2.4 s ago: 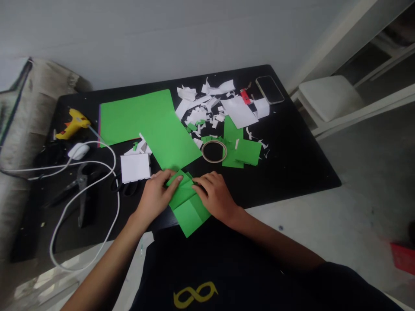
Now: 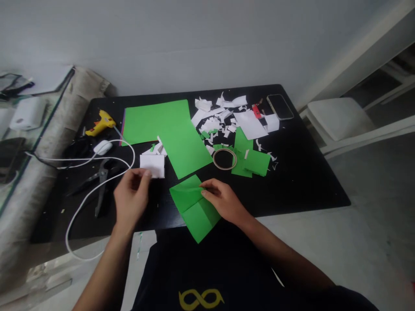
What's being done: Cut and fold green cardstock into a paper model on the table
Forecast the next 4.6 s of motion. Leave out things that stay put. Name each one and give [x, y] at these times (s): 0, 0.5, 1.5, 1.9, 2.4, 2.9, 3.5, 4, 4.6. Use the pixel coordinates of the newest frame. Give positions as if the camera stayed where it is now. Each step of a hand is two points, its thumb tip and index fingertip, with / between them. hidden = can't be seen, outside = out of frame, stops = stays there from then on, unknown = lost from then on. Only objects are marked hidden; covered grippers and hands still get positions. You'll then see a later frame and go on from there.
folded green cardstock: [195, 207] [198, 203] [202, 201] [199, 198] [203, 191] [205, 191] [208, 191] stops
folded white paper model: [152, 166] [149, 166] [148, 166] [148, 166] [152, 167] [148, 171] [163, 180] [189, 201] [196, 197]
left hand: [152, 171]/[150, 173] [148, 166]/[138, 169] [158, 168]/[171, 170] [187, 187]/[181, 190] [154, 168]/[145, 164] [149, 170]/[138, 165] [165, 187]/[163, 186] [186, 209]/[187, 194] [194, 207]/[192, 188]
right hand: [201, 190]/[198, 187] [203, 190]/[204, 182] [219, 163]/[199, 177] [228, 158]/[202, 178] [209, 186]/[208, 180] [211, 188]/[211, 177] [220, 181]/[223, 166] [204, 198]/[197, 191] [215, 200]/[204, 183]

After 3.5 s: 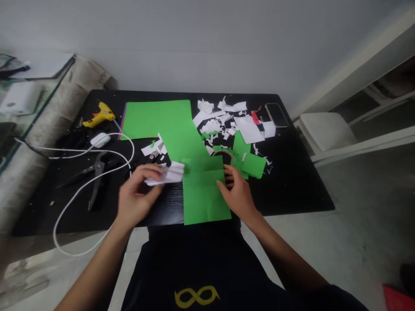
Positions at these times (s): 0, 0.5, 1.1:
folded white paper model: [166, 175] [188, 198] [195, 194]
left hand: [164, 184]/[162, 182] [183, 207]/[185, 191] [191, 206]/[190, 186]
right hand: [217, 181]/[221, 167] [201, 196]/[195, 190] [211, 199]/[203, 182]

